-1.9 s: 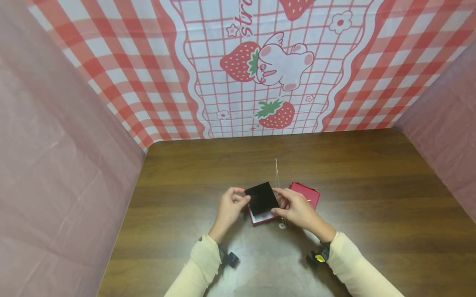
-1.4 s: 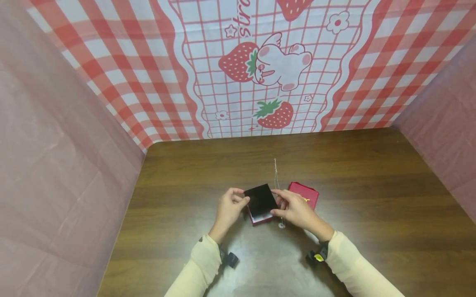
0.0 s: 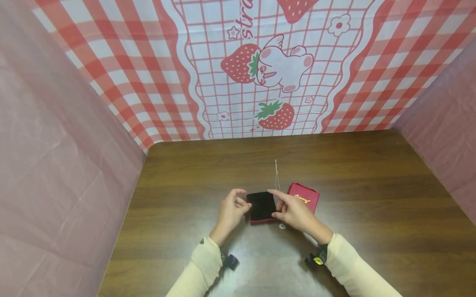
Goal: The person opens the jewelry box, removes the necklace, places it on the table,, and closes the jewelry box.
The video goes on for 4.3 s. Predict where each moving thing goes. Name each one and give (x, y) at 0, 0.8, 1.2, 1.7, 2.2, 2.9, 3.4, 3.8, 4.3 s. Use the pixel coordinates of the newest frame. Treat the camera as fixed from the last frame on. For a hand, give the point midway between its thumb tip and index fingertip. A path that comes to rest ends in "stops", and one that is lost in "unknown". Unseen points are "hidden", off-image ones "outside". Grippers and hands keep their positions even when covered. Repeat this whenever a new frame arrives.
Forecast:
left hand: (253, 198) (259, 204) (261, 205) (262, 206) (263, 206) (262, 205) (261, 205) (259, 203) (257, 204)

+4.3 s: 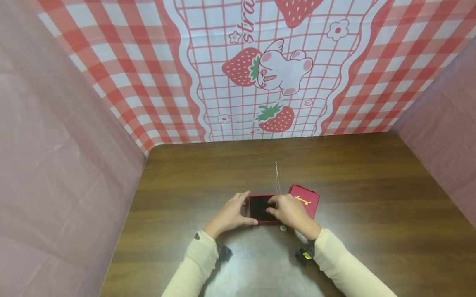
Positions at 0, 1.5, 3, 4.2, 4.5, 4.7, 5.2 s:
right hand: (271, 206) (283, 196) (298, 198) stops

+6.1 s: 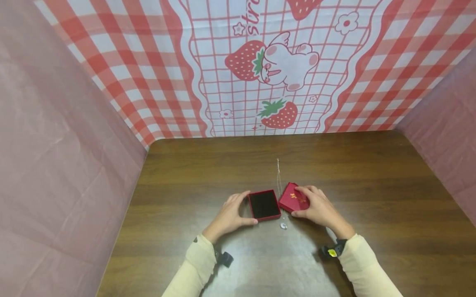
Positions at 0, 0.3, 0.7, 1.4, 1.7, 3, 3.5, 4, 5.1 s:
red box lid with gold lettering: (294, 198) (294, 197) (293, 197) (294, 194) (294, 193) (289, 196) (283, 197) (277, 199) (268, 201)
red jewelry box base: (264, 206) (264, 205) (264, 206) (264, 206) (264, 206) (265, 206) (264, 207) hidden (253, 209)
right hand: (298, 199) (297, 199) (297, 199) (298, 196) (298, 196) (294, 198) (287, 200) (280, 202) (269, 204)

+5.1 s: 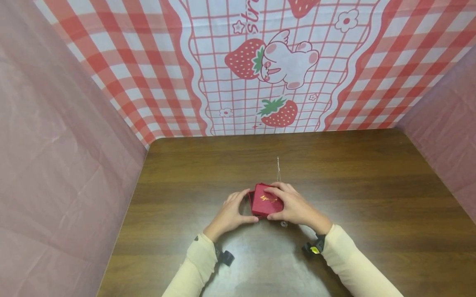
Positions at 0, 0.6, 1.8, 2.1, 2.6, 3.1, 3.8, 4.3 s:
red jewelry box base: (254, 207) (261, 217) (263, 219) (263, 218) hidden hidden hidden hidden

